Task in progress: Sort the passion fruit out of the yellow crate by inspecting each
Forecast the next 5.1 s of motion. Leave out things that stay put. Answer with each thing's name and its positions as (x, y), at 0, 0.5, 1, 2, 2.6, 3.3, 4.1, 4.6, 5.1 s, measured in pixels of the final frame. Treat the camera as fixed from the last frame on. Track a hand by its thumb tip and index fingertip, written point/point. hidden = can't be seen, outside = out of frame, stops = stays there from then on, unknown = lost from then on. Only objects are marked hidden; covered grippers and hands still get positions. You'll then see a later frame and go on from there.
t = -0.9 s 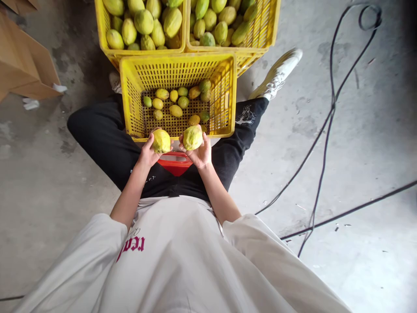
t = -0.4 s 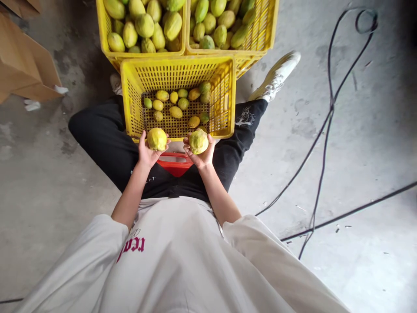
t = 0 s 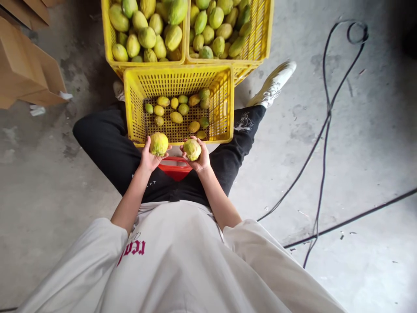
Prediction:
wrinkled yellow-green fruit: (159, 144) (164, 144) (159, 147) (161, 145) (160, 146) (162, 146) (163, 151) (150, 112) (112, 32)
bumpy yellow-green fruit: (192, 150) (189, 145) (191, 150) (191, 145) (189, 147) (187, 147) (219, 28) hidden hidden
yellow plastic crate with few fruits: (179, 105) (179, 105) (179, 105) (179, 105) (179, 105) (179, 105) (179, 105) (178, 113) (177, 117)
left hand: (148, 135)/(159, 132) (154, 137)/(162, 130) (152, 136)/(162, 137) (151, 138)/(160, 135) (156, 138)/(163, 136) (160, 137)/(164, 137) (162, 139)/(162, 144) (141, 102)/(144, 103) (149, 115)/(152, 116)
right hand: (194, 137)/(191, 137) (196, 139)/(191, 133) (192, 137)/(188, 138) (196, 138)/(189, 134) (194, 134)/(187, 134) (189, 141)/(184, 133) (214, 86)/(212, 77) (196, 139)/(197, 145) (195, 148)/(194, 142)

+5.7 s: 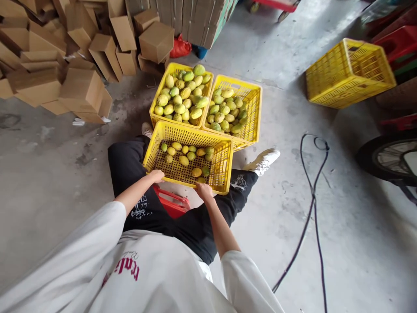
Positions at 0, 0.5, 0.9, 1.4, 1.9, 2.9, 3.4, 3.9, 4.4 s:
left hand: (170, 176)/(168, 176) (168, 179)/(162, 175) (161, 183)/(161, 182) (157, 186)/(159, 188) (160, 191)/(165, 192) (173, 182)/(173, 178) (175, 178)/(173, 177) (171, 162)/(169, 155) (172, 162)/(169, 155)
right hand: (196, 188)/(195, 186) (202, 187)/(201, 188) (202, 191)/(198, 189) (196, 195)/(189, 190) (196, 195)/(191, 194) (194, 181)/(191, 180) (188, 166)/(186, 166) (184, 156)/(182, 156) (181, 164)/(185, 160)

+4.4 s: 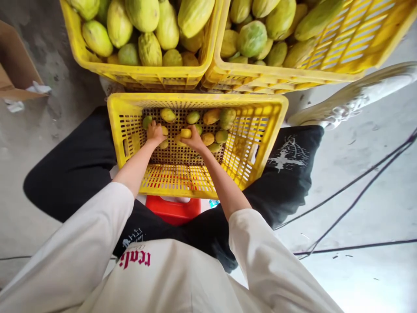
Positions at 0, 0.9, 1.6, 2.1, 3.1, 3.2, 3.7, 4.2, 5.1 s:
smooth round yellow fruit: (162, 131) (147, 227) (149, 209) (148, 216) (155, 206) stops
ridged oval yellow fruit: (186, 133) (196, 290) (178, 274) (180, 304) (182, 286) (179, 287) (189, 282) stops
left hand: (166, 136)/(160, 126) (139, 220)/(153, 209) (137, 204)/(151, 197) (137, 204)/(151, 205) (141, 203)/(156, 192) (142, 202)/(156, 191) (143, 202)/(157, 191) (144, 201)/(158, 192) (146, 201)/(159, 195)
right hand: (179, 139)/(184, 129) (203, 236)/(197, 215) (190, 228)/(185, 213) (188, 238)/(188, 229) (198, 223)/(190, 223) (196, 228)/(189, 220) (200, 227)/(199, 217) stops

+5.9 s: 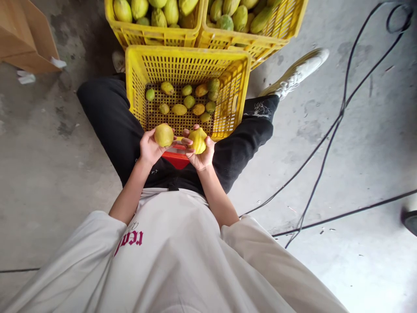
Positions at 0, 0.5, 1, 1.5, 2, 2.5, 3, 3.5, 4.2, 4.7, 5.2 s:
ridged oval yellow fruit: (197, 141) (197, 139) (201, 142) (199, 144) (191, 135) (196, 136) (196, 140) (190, 138) (193, 140) (199, 145) (193, 133)
right hand: (205, 130)/(197, 127) (207, 131)/(199, 127) (208, 135)/(201, 127) (202, 128)/(196, 126) (201, 127)/(193, 121) (204, 127)/(196, 122) (197, 133)/(195, 128) (198, 134)/(194, 126) (201, 128)/(196, 128) (204, 131)/(204, 132) (203, 124)/(198, 122)

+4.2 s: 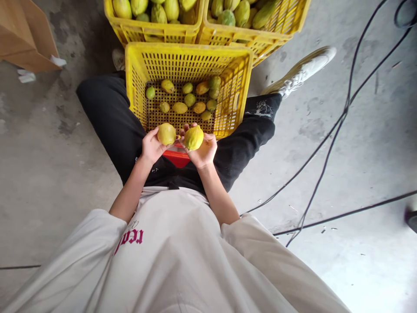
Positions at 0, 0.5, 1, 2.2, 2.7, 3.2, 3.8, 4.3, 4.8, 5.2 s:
ridged oval yellow fruit: (194, 138) (200, 143) (194, 131) (197, 144) (193, 137) (203, 139) (192, 135) (198, 143) (201, 140) (197, 137)
left hand: (158, 126)/(167, 122) (158, 126)/(167, 123) (158, 127)/(167, 122) (159, 127)/(166, 126) (161, 127)/(165, 128) (159, 122)/(169, 127) (152, 125)/(165, 123) (153, 119)/(165, 123) stops
right hand: (202, 126)/(197, 126) (205, 129)/(204, 130) (204, 122)/(199, 120) (201, 126)/(201, 131) (202, 129)/(199, 125) (206, 127)/(202, 127) (202, 127)/(195, 121) (201, 127)/(198, 131) (204, 126)/(200, 128) (208, 124)/(199, 125)

